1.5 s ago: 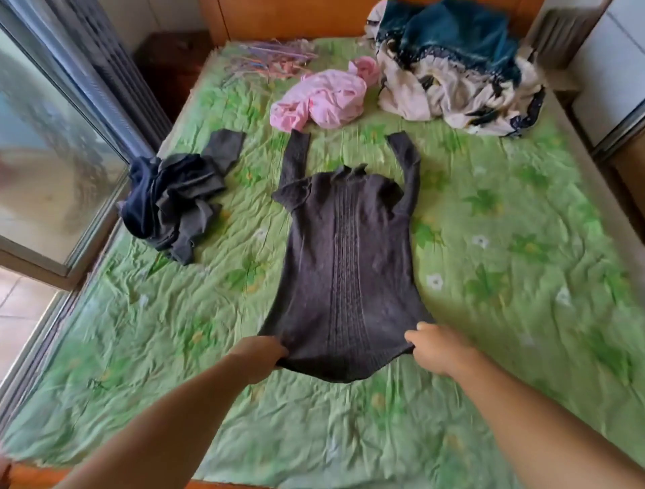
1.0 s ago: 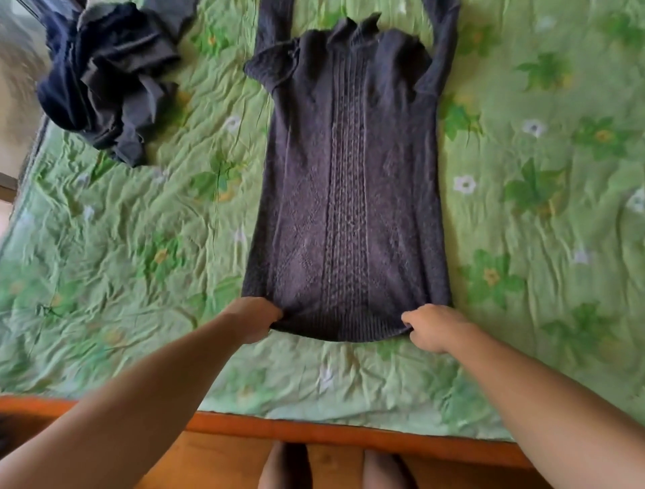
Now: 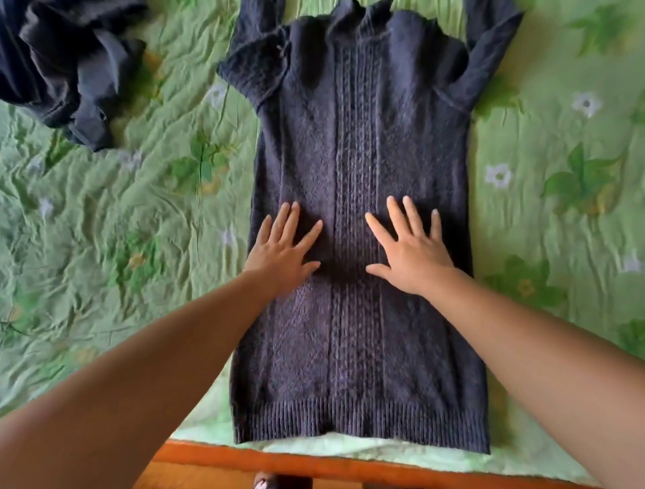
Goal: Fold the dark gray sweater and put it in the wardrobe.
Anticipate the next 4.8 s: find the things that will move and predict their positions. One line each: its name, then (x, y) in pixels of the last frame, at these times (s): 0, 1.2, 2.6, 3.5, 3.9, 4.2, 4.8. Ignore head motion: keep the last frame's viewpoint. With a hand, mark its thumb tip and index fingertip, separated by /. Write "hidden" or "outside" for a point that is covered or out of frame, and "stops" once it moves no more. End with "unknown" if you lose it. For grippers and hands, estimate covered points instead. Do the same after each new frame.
dark gray knit sweater: (358, 202) (356, 173) (355, 193) (362, 223) (358, 209) (354, 198) (350, 195)
left hand: (318, 261)/(319, 220) (238, 71)/(223, 70) (300, 241)/(305, 242) (276, 251)/(275, 239) (285, 147)/(282, 129) (261, 132)/(259, 127) (294, 156)/(273, 123)
right hand: (366, 265)/(371, 215) (311, 169)/(319, 107) (305, 198)/(310, 221) (328, 287)/(348, 300) (320, 111)/(339, 95) (300, 75)/(290, 55) (303, 83)/(306, 69)

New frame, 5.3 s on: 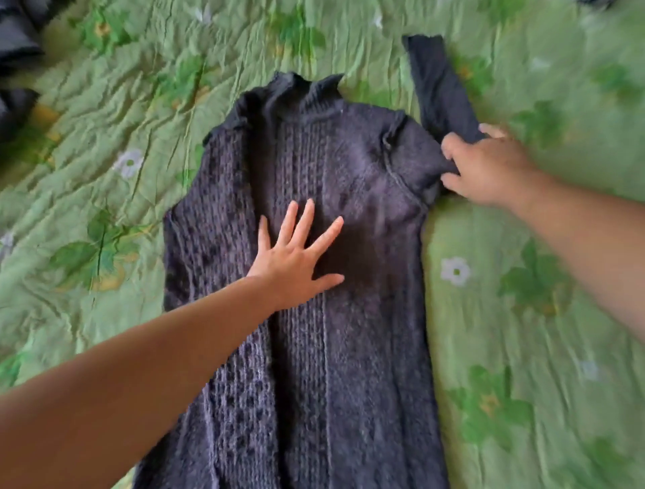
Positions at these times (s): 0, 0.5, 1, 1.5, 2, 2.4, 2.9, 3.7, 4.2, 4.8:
left hand: (339, 276)/(336, 218) (348, 282)/(341, 221) (347, 283)/(340, 222) (314, 273)/(335, 223) (317, 208)/(329, 179) (354, 139)/(369, 113) (336, 260)/(331, 217) (271, 388)/(250, 336) (212, 479)/(220, 441) outside
right hand: (444, 179)/(455, 158) (481, 224)/(494, 204) (399, 355)/(405, 320) (346, 353)/(375, 330) (390, 239)/(413, 234) (406, 211)/(420, 187) (352, 271)/(370, 228) (338, 377)/(362, 332) (370, 458)/(359, 432) outside

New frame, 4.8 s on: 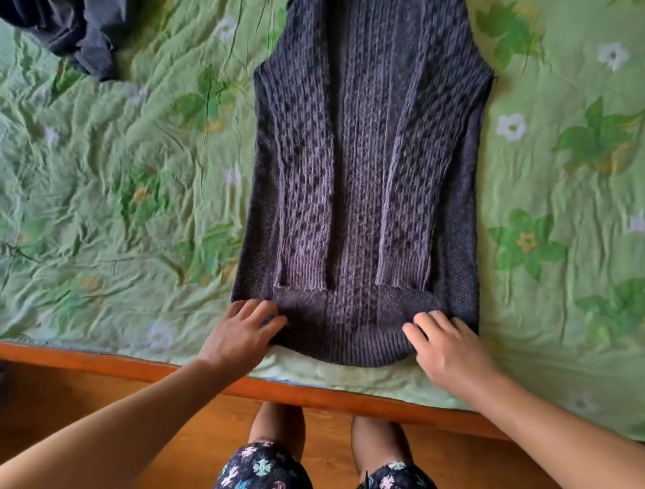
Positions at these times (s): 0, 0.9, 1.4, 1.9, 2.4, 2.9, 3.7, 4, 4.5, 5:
dark gray knit sweater: (363, 161) (367, 131) (369, 102) (372, 77) (368, 170) (362, 249) stops
left hand: (267, 347)/(279, 324) (301, 246)/(311, 210) (299, 183)/(312, 167) (300, 145)/(325, 98) (293, 223)/(315, 205) (299, 196)/(297, 144) (295, 320)/(303, 257) (292, 321)/(299, 285) (287, 334)/(301, 327) (269, 332)/(298, 319)
right hand: (432, 358)/(420, 339) (418, 240)/(410, 230) (423, 196)/(421, 173) (426, 153)/(410, 113) (419, 242)/(400, 218) (418, 224)/(432, 193) (397, 321)/(400, 263) (409, 318)/(412, 308) (420, 365)/(406, 354) (433, 364)/(394, 336)

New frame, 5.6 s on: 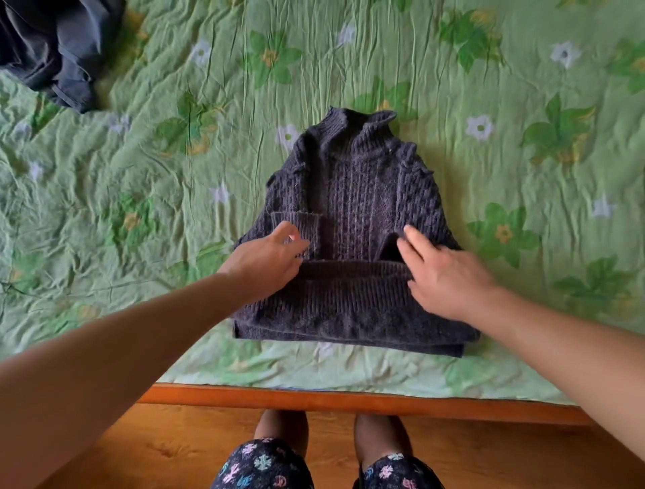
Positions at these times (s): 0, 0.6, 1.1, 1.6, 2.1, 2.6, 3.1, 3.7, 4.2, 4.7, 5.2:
dark gray knit sweater: (355, 247) (352, 234) (353, 213) (354, 208) (356, 201) (352, 225) (348, 246) (358, 215) (357, 214) (357, 214) (341, 222)
left hand: (301, 256)/(307, 239) (308, 198)/(308, 194) (305, 170)/(294, 144) (267, 148)/(267, 138) (266, 237)/(255, 230) (235, 300)/(235, 276) (253, 219)/(228, 207) (241, 118)/(239, 114) (336, 177)/(332, 138) (303, 222)/(273, 185) (269, 282)/(256, 275)
right hand: (410, 274)/(399, 231) (410, 212)/(416, 207) (398, 186)/(414, 155) (445, 166)/(453, 153) (442, 249)/(460, 245) (465, 300)/(467, 297) (444, 218)/(467, 219) (467, 139)/(470, 140) (353, 178)/(359, 140) (349, 160)/(348, 123) (307, 176)/(297, 124)

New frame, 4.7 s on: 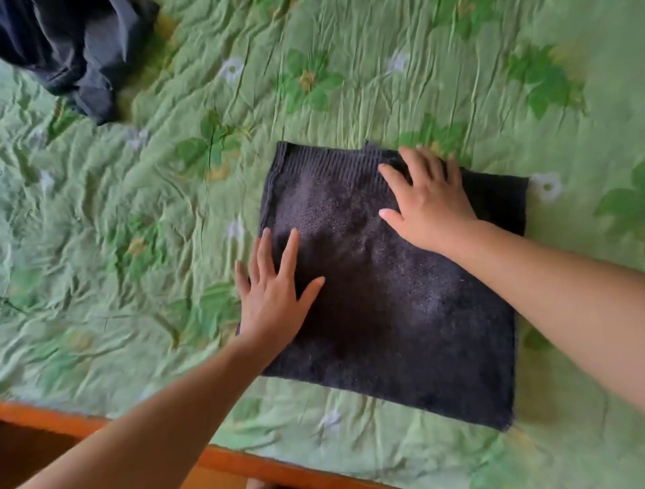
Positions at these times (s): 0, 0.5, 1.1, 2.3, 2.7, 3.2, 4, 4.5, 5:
dark gray knit sweater: (388, 282) (366, 284) (386, 292) (458, 285) (412, 288) (376, 266) (376, 266) (378, 266) (385, 281)
left hand: (321, 278)/(291, 231) (275, 341)/(261, 329) (290, 353)/(278, 334) (441, 377)/(391, 322) (321, 335)/(318, 285) (347, 279)/(334, 234) (316, 282)/(288, 240) (293, 281)/(281, 275) (293, 280)/(268, 247)
right hand: (381, 208)/(385, 165) (331, 220)/(325, 159) (300, 244)/(276, 248) (499, 305)/(517, 306) (446, 333)/(464, 339) (383, 265)/(388, 219) (415, 231)/(442, 194) (447, 230)/(450, 225) (479, 267)/(486, 253)

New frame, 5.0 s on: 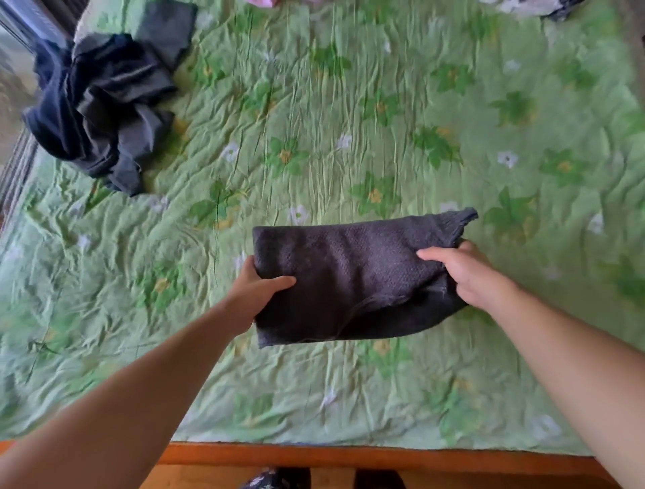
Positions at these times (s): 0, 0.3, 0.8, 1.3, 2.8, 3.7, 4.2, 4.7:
dark gray knit sweater: (358, 279) (411, 281) outside hidden outside outside outside hidden
left hand: (296, 279)/(275, 261) (328, 243)/(271, 155) unknown
right hand: (414, 258)/(419, 251) (541, 253)/(636, 223) unknown

